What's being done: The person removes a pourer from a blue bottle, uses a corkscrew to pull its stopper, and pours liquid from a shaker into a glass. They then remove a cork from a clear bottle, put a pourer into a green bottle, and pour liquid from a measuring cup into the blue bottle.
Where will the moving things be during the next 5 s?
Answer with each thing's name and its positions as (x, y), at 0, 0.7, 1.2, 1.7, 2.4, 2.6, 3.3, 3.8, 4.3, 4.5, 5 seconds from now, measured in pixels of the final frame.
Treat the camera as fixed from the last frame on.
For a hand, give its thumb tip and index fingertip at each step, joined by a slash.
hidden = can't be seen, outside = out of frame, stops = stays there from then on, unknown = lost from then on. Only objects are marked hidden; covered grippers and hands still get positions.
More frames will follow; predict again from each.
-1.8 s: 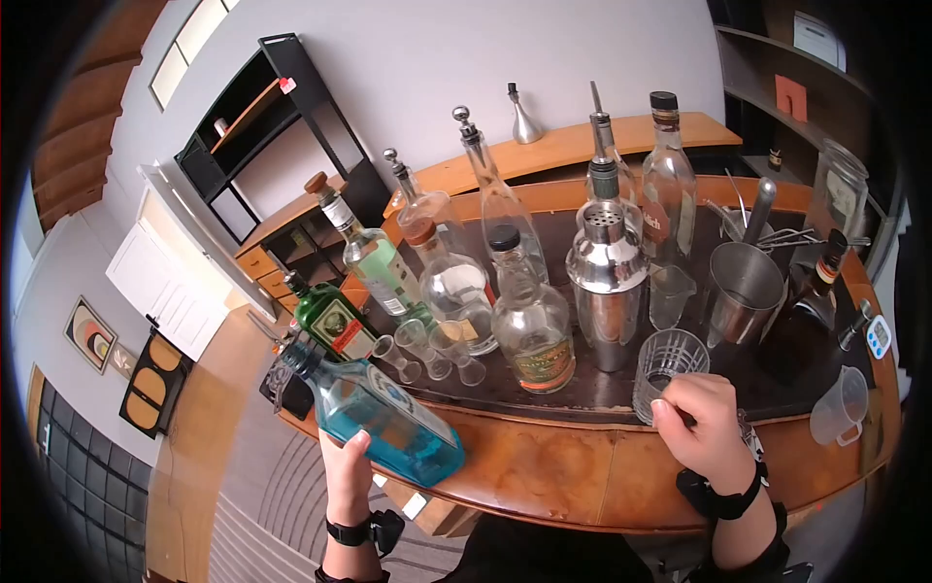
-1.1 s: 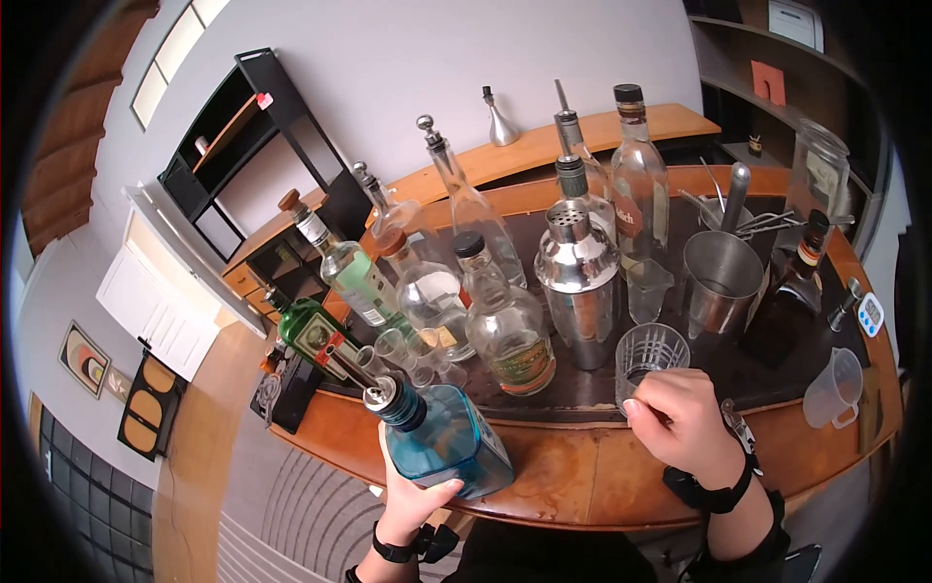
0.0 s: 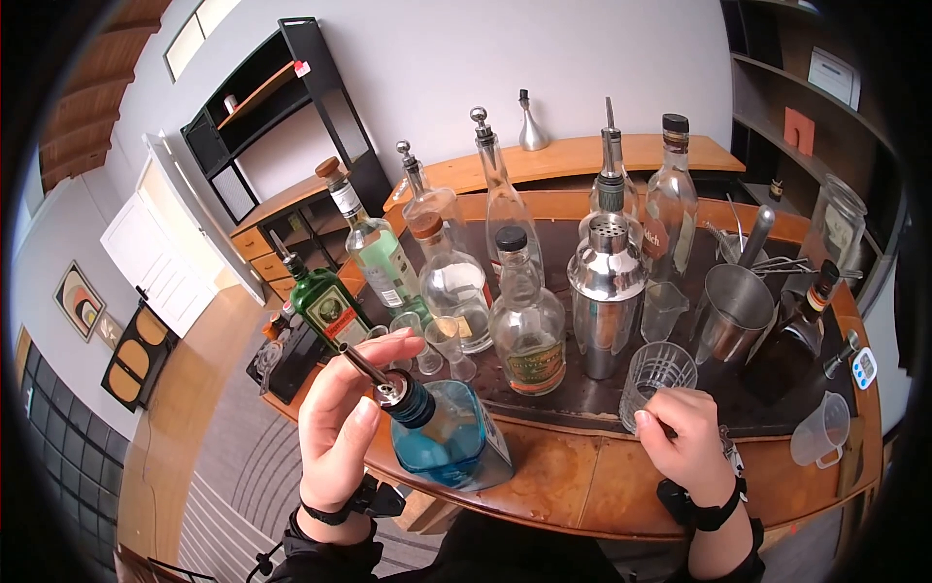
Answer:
metal pour spout: (373, 373) (376, 383) (367, 381) (383, 377) (419, 374) (416, 378) (409, 370) (411, 376) (418, 364) (412, 379) (428, 288)
left hand: (374, 410)/(389, 343) (390, 400)/(397, 367) (368, 391)/(384, 373) (394, 420)/(381, 354) (412, 416)/(390, 374) (408, 418)/(388, 371) (415, 415)/(390, 367) (419, 416)/(395, 369) (420, 417)/(395, 370) (422, 420)/(399, 371) (428, 417)/(406, 371)
right hand: (636, 415)/(655, 425) (635, 415)/(655, 425) (635, 416)/(654, 426) (634, 416)/(652, 427) (534, 437)/(557, 448) (399, 414)/(444, 419) (370, 380)/(412, 394) (375, 380)/(412, 392) (381, 382)/(416, 392) (372, 384)/(409, 390) (384, 262)/(438, 334)

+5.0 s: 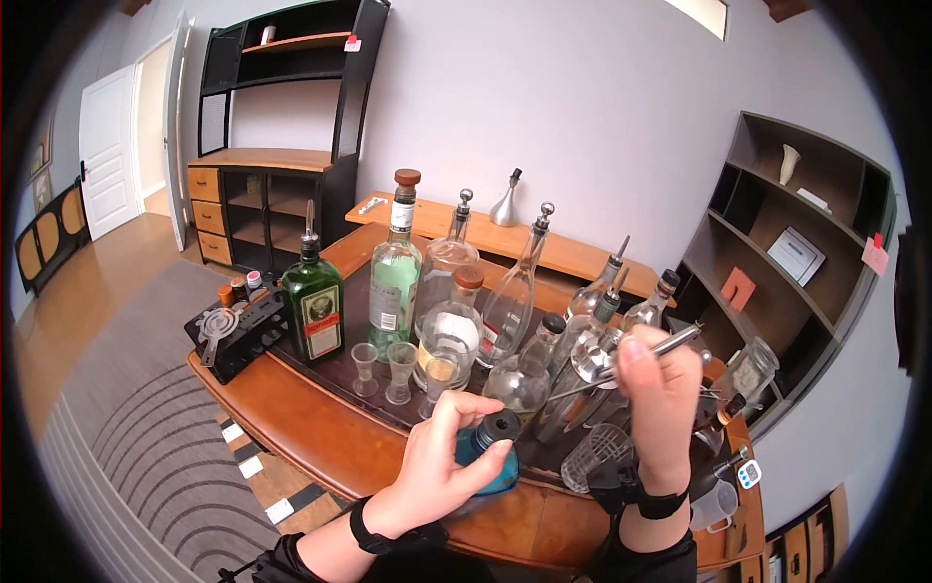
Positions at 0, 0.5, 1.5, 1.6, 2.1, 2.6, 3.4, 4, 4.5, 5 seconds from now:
blue square glass bottle: (488, 455) (489, 466) (503, 469) (505, 470) (506, 470) (481, 467) (468, 467) (476, 468) (532, 488) (538, 487)
metal pour spout: (629, 363) (616, 404) (643, 406) (644, 407) (641, 404) (619, 403) (595, 432) (581, 447) stops
folding metal corkscrew: (671, 512) (671, 512) (671, 512) (671, 512) (671, 512) (671, 512) (671, 512) (660, 516) (650, 517) (640, 534)
left hand: (508, 447)/(488, 406) (506, 446)/(482, 400) (502, 438)/(503, 405) (506, 435)/(503, 406) (516, 460)/(498, 389) (513, 501)/(485, 412) (497, 495)/(459, 413) (504, 494)/(461, 413) (556, 523)/(530, 436) (523, 574)/(532, 553)
right hand: (617, 341)/(621, 389) (614, 387)/(613, 419) (642, 407)/(647, 423) (642, 410)/(648, 425) (638, 408)/(640, 423) (618, 412)/(621, 426) (545, 468)/(546, 463) (658, 517)/(666, 513) (642, 530)/(653, 516) (622, 555)/(617, 529)

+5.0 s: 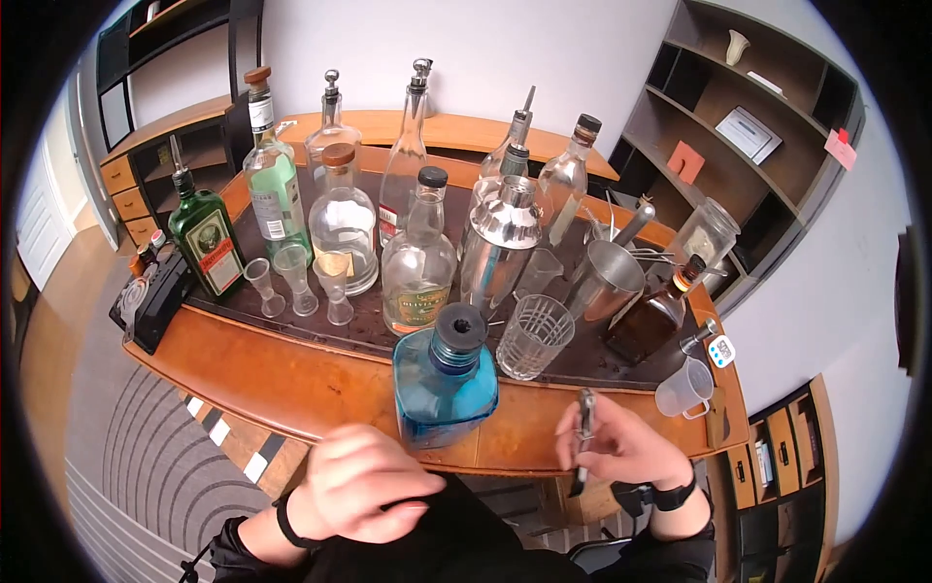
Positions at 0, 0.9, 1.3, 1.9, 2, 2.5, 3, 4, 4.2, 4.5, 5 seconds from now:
folding metal corkscrew: (584, 437) (480, 490) (476, 498) (453, 496) (456, 491) (445, 486) (451, 483) (438, 480) (436, 479) (441, 475) (457, 477)
left hand: (433, 502)/(432, 474) (473, 508)/(476, 473) (460, 508)/(462, 481) (455, 504)/(448, 481) (455, 504)/(449, 481) (451, 506)/(442, 485) (449, 509)/(447, 479) (392, 523)/(416, 455) (398, 510)/(411, 452) (401, 500)/(409, 455) (429, 517)/(415, 461)
right hand: (573, 462)/(561, 429) (473, 507)/(448, 469) (471, 515)/(448, 470) (469, 512)/(442, 463) (469, 512)/(441, 460) (476, 512)/(441, 458) (478, 517)/(447, 461) (492, 507)/(449, 464) (488, 509)/(444, 468) (490, 503)/(448, 470) (479, 522)/(443, 468)

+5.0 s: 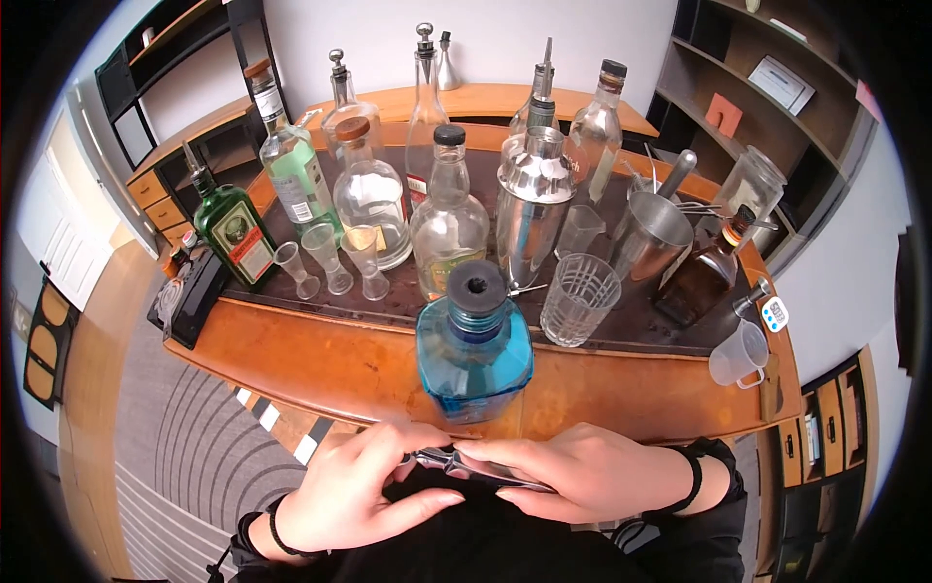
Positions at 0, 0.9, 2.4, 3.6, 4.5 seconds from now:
folding metal corkscrew: (460, 465) (458, 483) (458, 472) (434, 498) (440, 491)
left hand: (455, 501)/(439, 440) (462, 507)/(403, 480) (469, 492)/(423, 434) (393, 554)/(397, 497) (435, 527)/(437, 487)
right hand: (508, 508)/(466, 448) (495, 493)/(480, 471) (477, 501)/(487, 477) (465, 523)/(498, 499) (472, 513)/(490, 476)

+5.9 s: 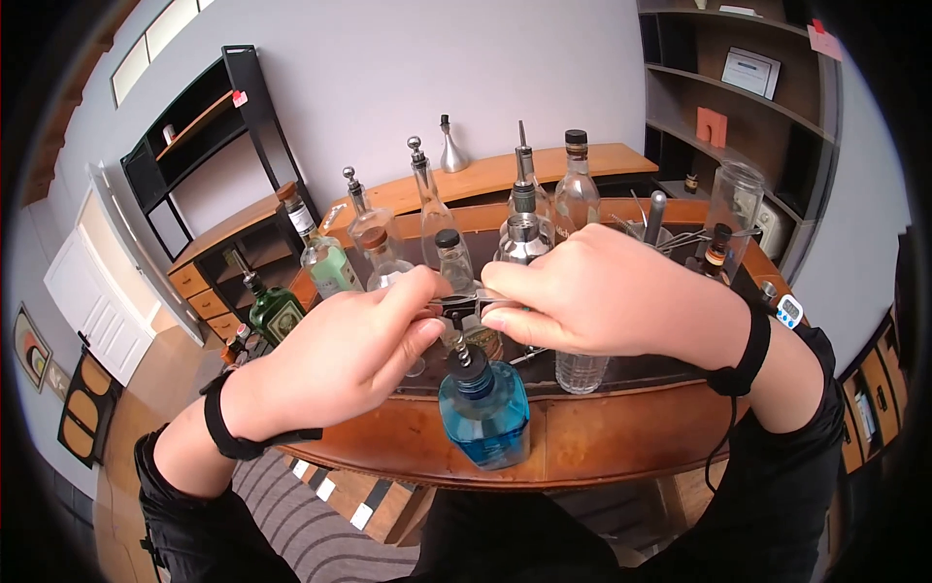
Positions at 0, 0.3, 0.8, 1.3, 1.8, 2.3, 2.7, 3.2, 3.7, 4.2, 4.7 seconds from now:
folding metal corkscrew: (466, 305) (472, 311) (440, 376) (451, 300) (422, 367) (461, 363) (405, 347) (439, 373) (445, 317) (442, 315) (432, 334)
left hand: (439, 332)/(432, 304) (427, 337)/(443, 308) (412, 328)/(453, 316) (419, 328)/(471, 311) (409, 347)/(448, 361) (409, 318)/(435, 300) (418, 357)/(447, 340) (419, 337)/(446, 309) (395, 301)/(434, 272) (420, 341)/(451, 319) (427, 346)/(445, 336)
right hand: (497, 324)/(530, 302) (512, 325)/(537, 303) (551, 283)/(543, 285) (530, 305)/(520, 285) (524, 294)/(480, 257) (513, 391)/(470, 347) (496, 288)/(455, 259) (509, 378)/(445, 339) (509, 335)/(483, 298) (513, 291)/(486, 267) (515, 292)/(470, 262)

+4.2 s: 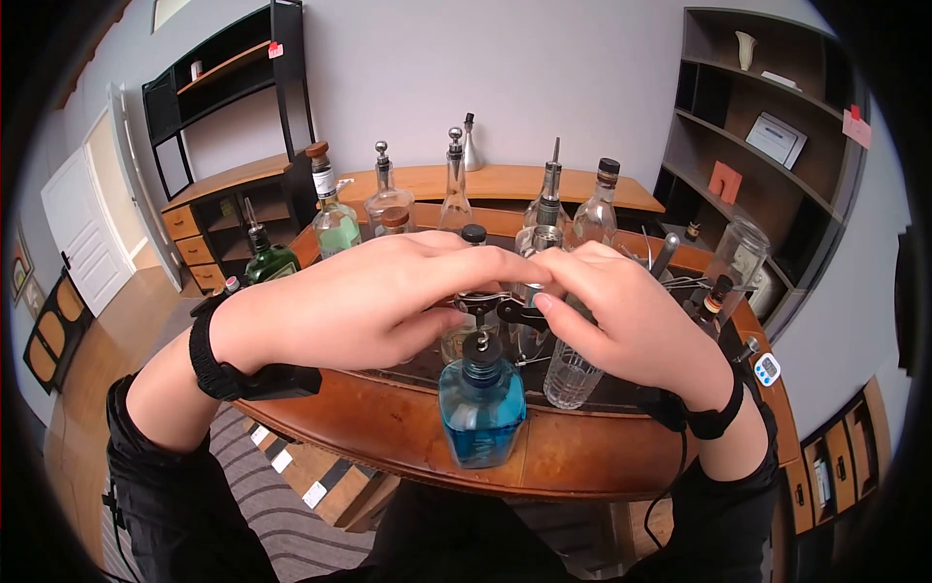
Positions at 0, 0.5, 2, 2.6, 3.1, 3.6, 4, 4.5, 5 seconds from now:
folding metal corkscrew: (488, 306) (479, 322) (484, 320) (490, 328) (450, 388) (495, 329) (447, 401) (490, 337) (518, 355)
left hand: (461, 327)/(498, 311) (470, 333)/(489, 326) (459, 329)/(493, 316) (451, 344)/(508, 335) (463, 343)/(480, 345) (441, 321)/(499, 313) (456, 361)/(481, 353) (461, 345)/(508, 322) (482, 362)/(485, 341)
right hand: (559, 296)/(539, 269) (566, 298)/(535, 260) (554, 339)/(516, 269) (543, 334)/(512, 269) (554, 349)/(511, 291) (543, 356)/(548, 344) (547, 363)/(554, 354) (570, 328)/(565, 315) (489, 437)/(472, 370)

